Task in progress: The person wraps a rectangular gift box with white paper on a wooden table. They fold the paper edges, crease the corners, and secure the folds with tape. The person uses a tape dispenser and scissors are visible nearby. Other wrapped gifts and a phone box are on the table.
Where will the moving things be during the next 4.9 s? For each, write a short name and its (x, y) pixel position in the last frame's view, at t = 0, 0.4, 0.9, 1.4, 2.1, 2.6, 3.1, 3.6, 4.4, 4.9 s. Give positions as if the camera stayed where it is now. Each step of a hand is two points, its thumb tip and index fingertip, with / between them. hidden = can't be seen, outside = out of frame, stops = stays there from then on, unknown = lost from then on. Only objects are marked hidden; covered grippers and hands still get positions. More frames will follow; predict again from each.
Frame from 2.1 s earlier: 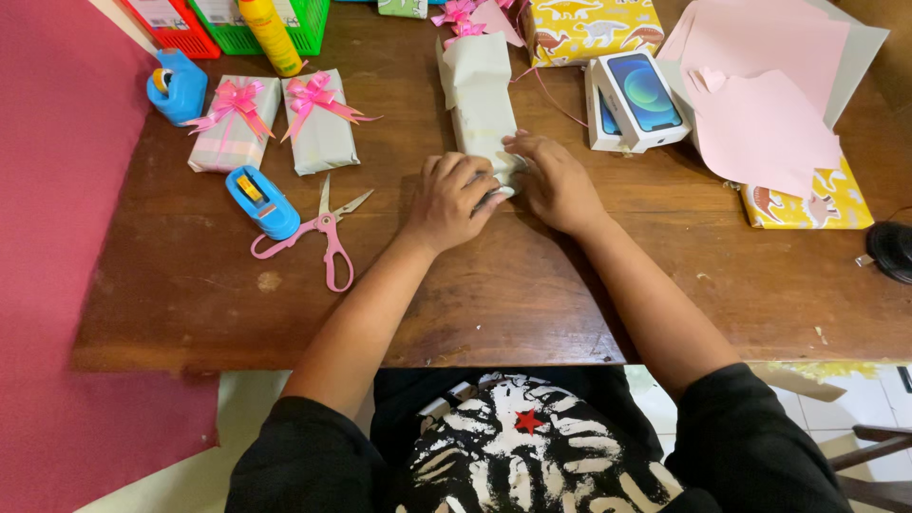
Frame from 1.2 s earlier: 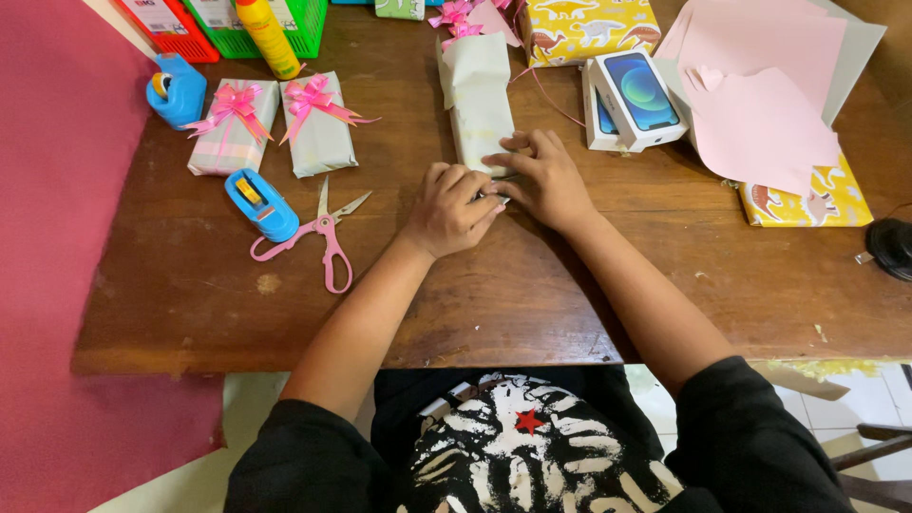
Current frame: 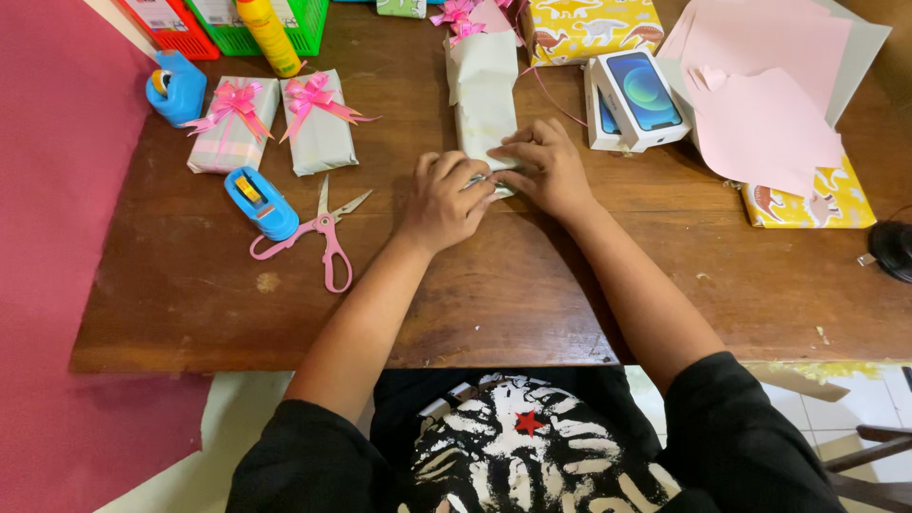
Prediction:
left hand: (496, 196)/(493, 186) (491, 186)/(493, 179) (492, 187)/(488, 183) (481, 209)/(480, 180) (462, 189)/(450, 176) (469, 186)/(454, 178) (480, 205)/(471, 200) (466, 202)/(448, 186) (449, 187)/(452, 183) (442, 181)/(444, 180)
right hand: (498, 181)/(493, 150) (498, 182)/(489, 157) (515, 183)/(491, 158) (501, 182)/(491, 155) (492, 183)/(492, 155) (491, 190)/(492, 155) (517, 193)/(533, 193) (519, 190)/(549, 161) (505, 233)/(506, 197) (519, 230)/(506, 193)

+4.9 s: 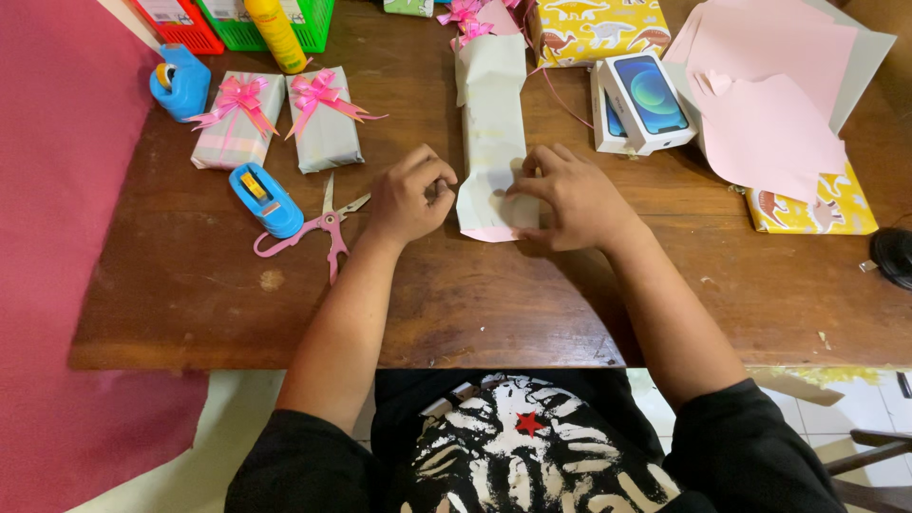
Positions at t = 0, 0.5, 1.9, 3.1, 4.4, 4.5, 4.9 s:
left hand: (445, 183)/(447, 183) (454, 180)/(449, 179) (486, 192)/(480, 187) (491, 195)/(483, 184) (483, 159)/(470, 170) (484, 159)/(470, 169) (491, 176)/(474, 169)
right hand: (522, 234)/(510, 196) (535, 202)/(541, 199) (534, 208)/(498, 179) (527, 184)/(518, 177) (526, 157)/(523, 149) (514, 192)/(522, 154) (513, 170)/(510, 161)

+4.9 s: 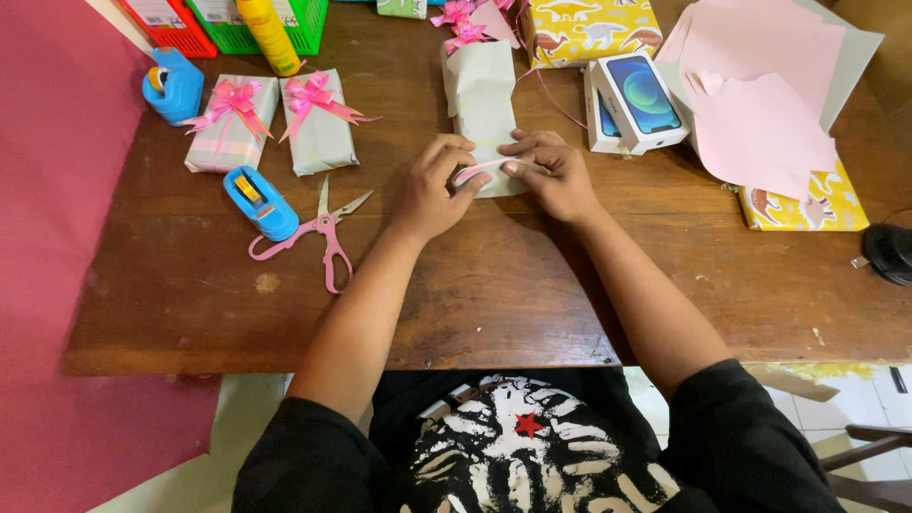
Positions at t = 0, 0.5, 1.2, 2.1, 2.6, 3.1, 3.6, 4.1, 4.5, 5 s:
left hand: (486, 176)/(469, 169) (476, 160)/(463, 162) (476, 160)/(460, 160) (477, 159)/(461, 161) (472, 160)/(462, 162) (471, 160)/(454, 170) (478, 156)/(457, 161) (460, 180)/(447, 175) (451, 169)/(448, 168) (449, 188)/(440, 163)
right hand: (508, 169)/(505, 160) (512, 160)/(513, 117) (532, 188)/(536, 175) (547, 152)/(533, 140) (523, 160)/(524, 163) (525, 148)/(524, 168) (488, 189)/(479, 160) (482, 190)/(476, 167) stops

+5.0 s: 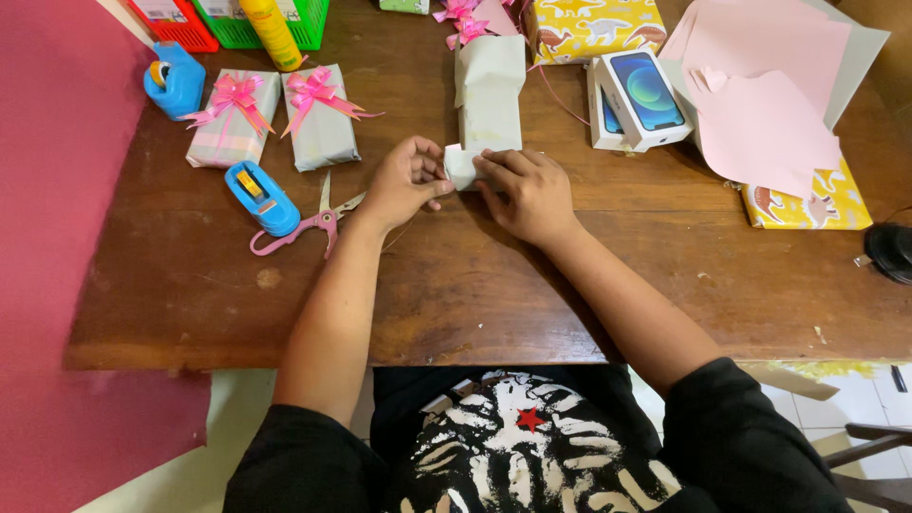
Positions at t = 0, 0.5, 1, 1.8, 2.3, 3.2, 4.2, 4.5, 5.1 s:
left hand: (450, 184)/(441, 159) (453, 179)/(454, 177) (454, 168)/(447, 169) (431, 147)/(437, 153) (446, 150)/(447, 152) (450, 145)/(454, 158) (479, 193)/(481, 182) (475, 187)/(458, 180) (473, 182)/(480, 169)
right hand: (481, 184)/(477, 163) (477, 183)/(473, 166) (479, 180)/(477, 167) (477, 180)/(475, 166) (475, 180)/(472, 164) (478, 179)/(467, 161) (494, 192)/(497, 175) (481, 200)/(500, 173) (487, 195)/(508, 177)

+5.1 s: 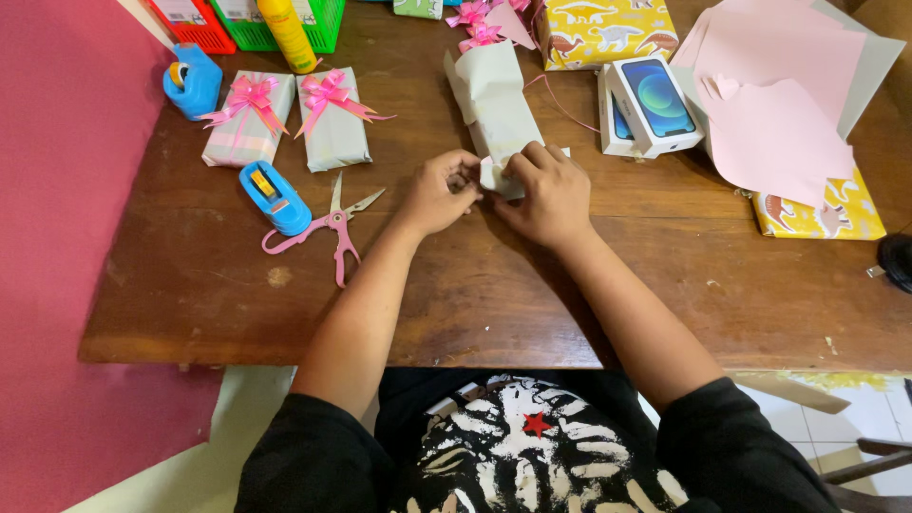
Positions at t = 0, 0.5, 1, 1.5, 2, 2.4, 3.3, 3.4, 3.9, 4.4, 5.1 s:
left hand: (480, 184)/(487, 170) (504, 169)/(497, 171) (505, 169)/(496, 161) (499, 177)/(493, 173) (502, 176)/(485, 177) (519, 192)/(509, 177) (513, 181)/(500, 178) (510, 182)/(500, 181) (493, 172)/(489, 179) (492, 175)/(489, 185) (499, 178)/(484, 186)
right hand: (494, 197)/(515, 178) (507, 192)/(521, 174) (505, 188)/(525, 165) (506, 190)/(529, 168) (508, 190)/(533, 170) (512, 189)/(535, 171) (510, 199)/(532, 154) (508, 200)/(530, 166) (511, 181)/(520, 169) (509, 175)/(520, 171) (503, 176)/(517, 167)

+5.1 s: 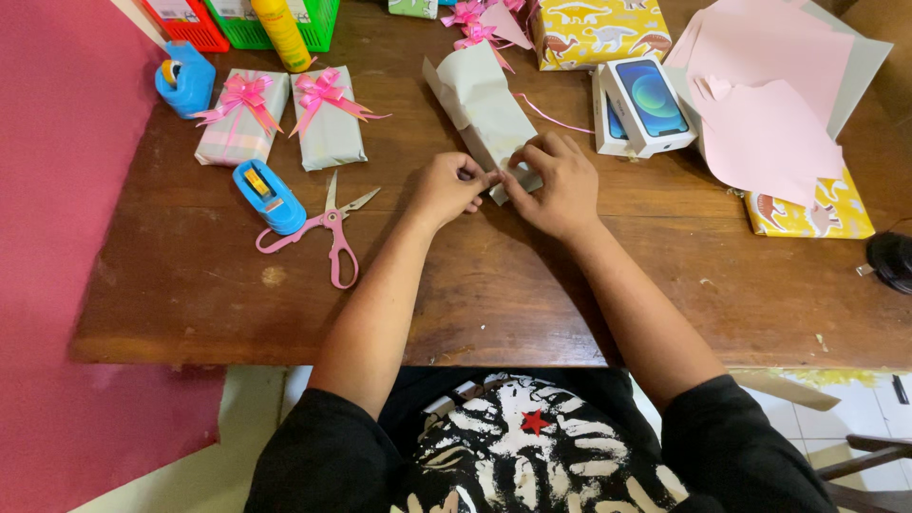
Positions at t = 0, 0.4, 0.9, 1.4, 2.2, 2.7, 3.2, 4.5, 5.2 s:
left hand: (498, 176)/(482, 184) (496, 175)/(483, 182) (495, 184)/(491, 162) (494, 173)/(487, 150) (507, 175)/(488, 168) (504, 170)/(493, 165) (474, 158)/(466, 161) (479, 153)/(460, 157) (482, 153)/(464, 148)
right hand: (503, 174)/(517, 165) (504, 177)/(518, 165) (514, 185)/(521, 158) (495, 181)/(523, 149) (499, 182)/(529, 157) (519, 182)/(536, 152) (549, 183)/(544, 149) (526, 150)/(526, 160) (512, 157)/(515, 151)

